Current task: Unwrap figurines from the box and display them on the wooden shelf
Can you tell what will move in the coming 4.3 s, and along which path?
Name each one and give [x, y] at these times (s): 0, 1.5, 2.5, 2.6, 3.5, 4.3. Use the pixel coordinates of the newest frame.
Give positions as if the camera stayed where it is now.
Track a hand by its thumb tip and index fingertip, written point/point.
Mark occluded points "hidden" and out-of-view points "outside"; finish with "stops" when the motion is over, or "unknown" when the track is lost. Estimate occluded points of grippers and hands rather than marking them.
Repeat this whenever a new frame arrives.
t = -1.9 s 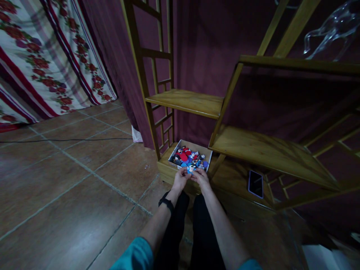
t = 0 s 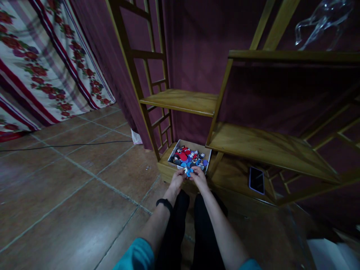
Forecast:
small blue and white figurine: [188, 172] [190, 170] [190, 166] stops
left hand: [190, 175]/[190, 172] [192, 176]/[188, 170] [191, 172]/[190, 166] [191, 171]/[190, 164] [190, 171]/[188, 163] [190, 171]/[191, 165]
right hand: [190, 173]/[191, 169] [193, 171]/[193, 169] [192, 167]/[193, 164] [192, 166]/[193, 164] stops

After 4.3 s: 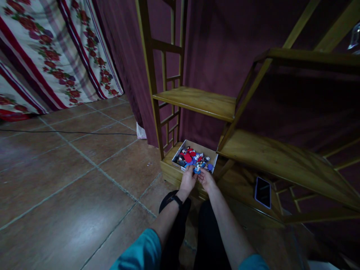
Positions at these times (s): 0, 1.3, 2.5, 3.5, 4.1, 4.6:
left hand: [196, 174]/[197, 169] [201, 179]/[206, 175] [195, 170]/[194, 171] [197, 174]/[194, 170] stops

